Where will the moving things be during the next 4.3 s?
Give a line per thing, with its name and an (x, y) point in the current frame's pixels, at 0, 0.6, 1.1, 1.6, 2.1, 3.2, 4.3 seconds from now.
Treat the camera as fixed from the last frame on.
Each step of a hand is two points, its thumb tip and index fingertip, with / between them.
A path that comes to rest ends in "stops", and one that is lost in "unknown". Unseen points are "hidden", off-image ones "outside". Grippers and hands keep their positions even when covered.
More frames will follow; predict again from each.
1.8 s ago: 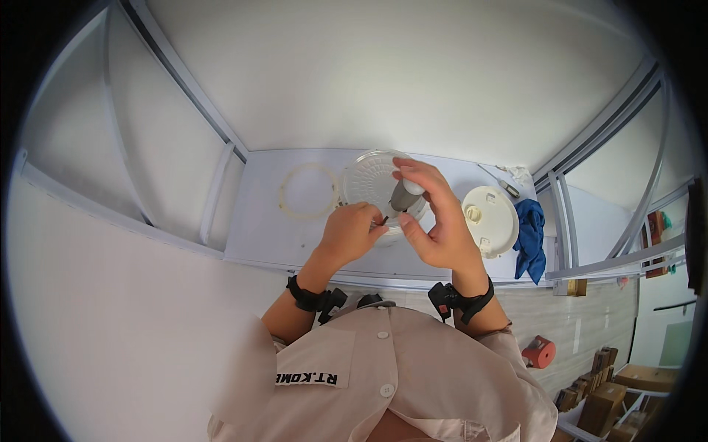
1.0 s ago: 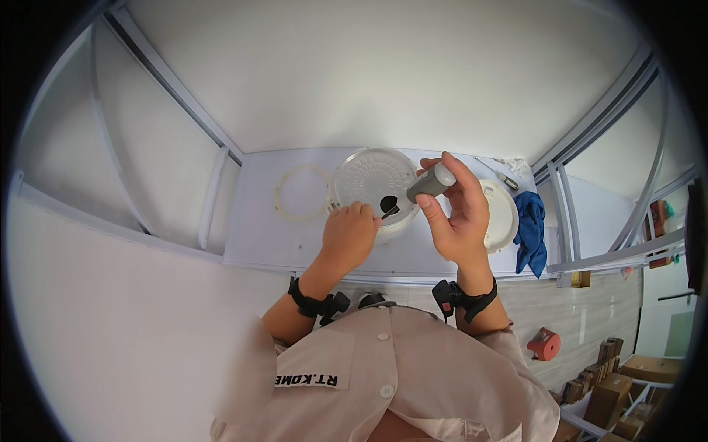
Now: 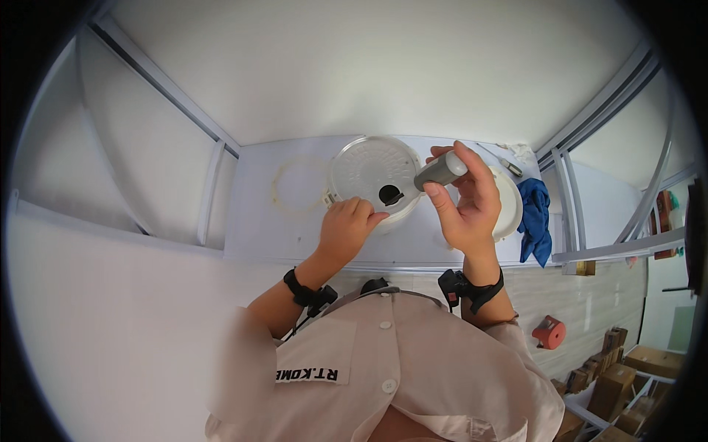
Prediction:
large gray-handled screwdriver: (426, 178) (430, 177) (434, 178) (470, 197) (477, 166) (470, 138) (483, 157)
left hand: (383, 217)/(367, 215) (351, 189)/(356, 206) (385, 209)/(381, 203) (407, 191)/(403, 189) (378, 164)/(379, 176) (403, 163)/(394, 158) (408, 197)/(415, 202)
right hand: (423, 187)/(447, 143) (430, 184)/(460, 140) (432, 185)/(463, 143) (469, 204)/(511, 175) (477, 173)/(511, 139) (470, 145)/(495, 109) (478, 164)/(510, 130)

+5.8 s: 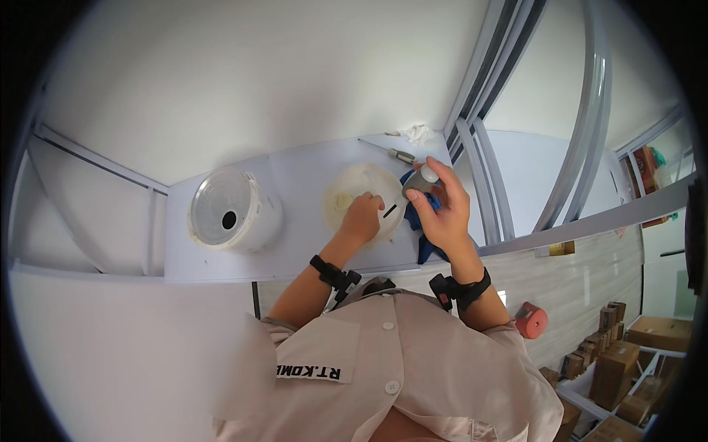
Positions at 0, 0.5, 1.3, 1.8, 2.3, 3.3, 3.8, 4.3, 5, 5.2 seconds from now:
large gray-handled screwdriver: (413, 188) (410, 188) (399, 177) (293, 207) (245, 244) (250, 241) (345, 247) (386, 234) (384, 217) (371, 215)
round metal inner lid plate: (219, 206) (219, 206) (219, 206) (219, 206) (226, 205) (229, 196) (332, 199) (368, 204) (359, 202) (358, 202)
left hand: (372, 209)/(379, 208) (372, 215)/(383, 211) (341, 212)/(343, 202) (283, 233)/(278, 225) (231, 241)/(212, 219) (228, 241)/(216, 227) (310, 242)/(306, 227) (357, 238)/(352, 227) (343, 232)/(337, 213) (319, 228)/(315, 215)
right hand: (408, 192)/(424, 157) (407, 191)/(421, 156) (399, 179)/(422, 140) (296, 213)/(308, 168) (240, 245)/(227, 223) (242, 240)/(239, 228) (332, 248)/(338, 236) (378, 240)/(383, 227) (375, 224)/(377, 207) (355, 221)/(358, 203)

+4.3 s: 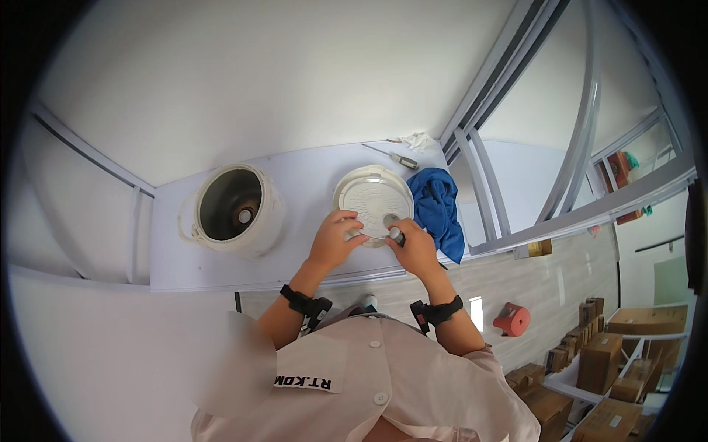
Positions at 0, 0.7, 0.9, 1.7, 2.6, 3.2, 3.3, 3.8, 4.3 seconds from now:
large gray-handled screwdriver: (395, 234) (398, 217) (388, 213) (237, 240) (253, 229) (249, 223) stops
white rice cooker body: (238, 210) (238, 210) (238, 210) (247, 206) (253, 205) stops
left hand: (365, 239)/(360, 228) (353, 233)/(346, 215) (332, 228)/(327, 215) (226, 250)/(207, 218) (228, 246)/(212, 218) (237, 249)/(217, 217) (237, 249)/(219, 219) (239, 249)/(219, 224) (244, 251)/(219, 230)
right hand: (387, 240)/(392, 228) (388, 224)/(390, 208) (373, 220)/(376, 202) (231, 243)/(227, 224) (221, 248)/(222, 226) (219, 235)/(223, 229) (218, 235)/(223, 229) (221, 236)/(226, 229) (224, 237)/(229, 229)

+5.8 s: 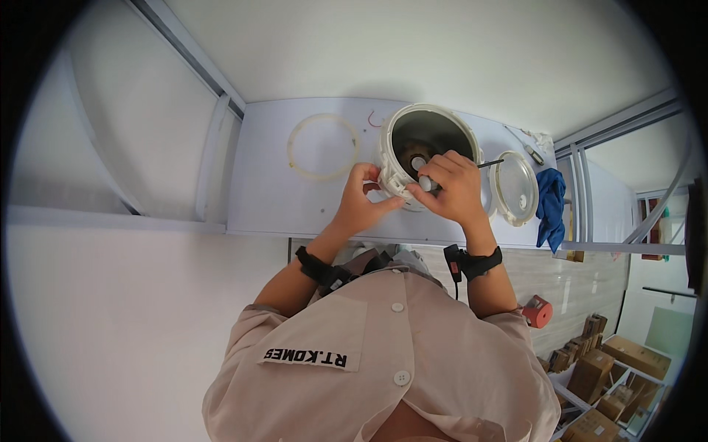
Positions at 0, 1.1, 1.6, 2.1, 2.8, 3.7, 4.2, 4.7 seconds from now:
large gray-handled screwdriver: (459, 172) (517, 219) (518, 258) (498, 269) (486, 274) (479, 273) (474, 269) (474, 270)
white rice cooker body: (429, 155) (443, 158) (447, 159) stops
left hand: (399, 201)/(380, 172) (420, 202)/(433, 176) (449, 214)/(451, 193) (460, 221)/(470, 192) (464, 226)/(478, 191) (472, 256)/(472, 256) stops
right hand: (411, 185)/(425, 176) (498, 220)/(531, 222) (510, 272)/(544, 274) (495, 278)/(517, 285) (492, 283)/(499, 290) (490, 290)/(492, 292) (488, 287)/(482, 285) (488, 288)/(481, 286)

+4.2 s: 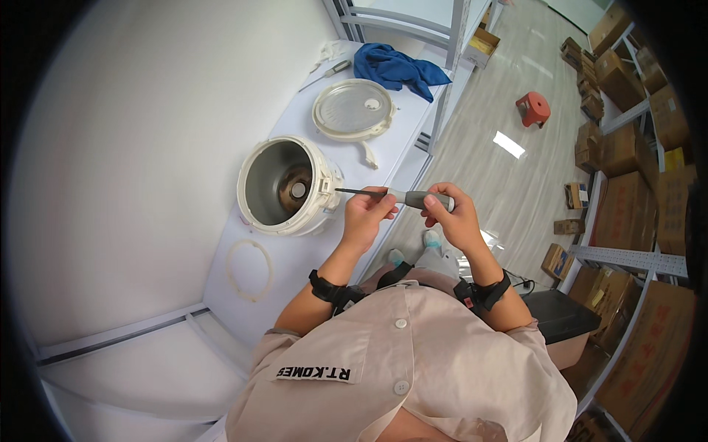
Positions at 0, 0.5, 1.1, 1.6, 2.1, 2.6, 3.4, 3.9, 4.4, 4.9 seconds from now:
right hand: (424, 196)/(425, 196) (426, 196)/(426, 197) (421, 201)/(425, 197) (417, 208)/(422, 199) (415, 210)/(418, 191) (414, 201)/(417, 197) (414, 191)/(415, 193) (412, 199)/(416, 188) (413, 206)/(417, 190) (417, 196)/(418, 189)

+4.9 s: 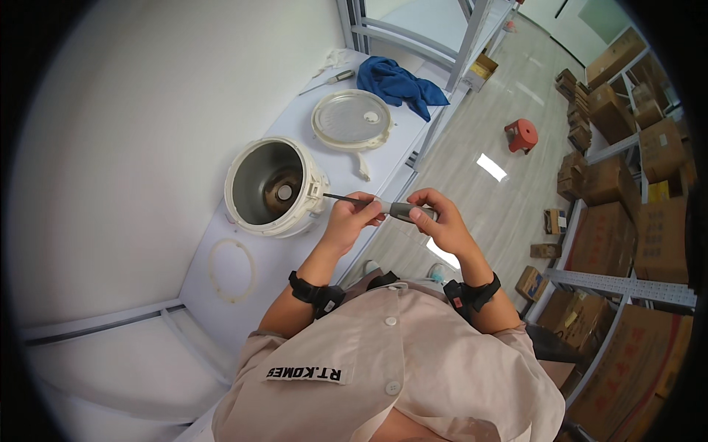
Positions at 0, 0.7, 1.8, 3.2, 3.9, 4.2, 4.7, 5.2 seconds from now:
large gray-handled screwdriver: (388, 208) (387, 208) (388, 210) (389, 209) (389, 210) (390, 207) (384, 213) (382, 221)
left hand: (375, 203)/(377, 201) (375, 203)/(376, 201) (380, 208)/(380, 194) (376, 205)/(381, 196) (359, 192)/(373, 193) (324, 187)/(346, 186) (316, 200)/(328, 193) (315, 200)/(327, 192)
right hand: (408, 212)/(409, 205) (408, 207)/(405, 211) (404, 217)/(404, 212) (403, 223)/(406, 210) (404, 220)/(407, 207) (404, 225)/(409, 202) (398, 229)/(398, 210) (400, 239)/(395, 214)

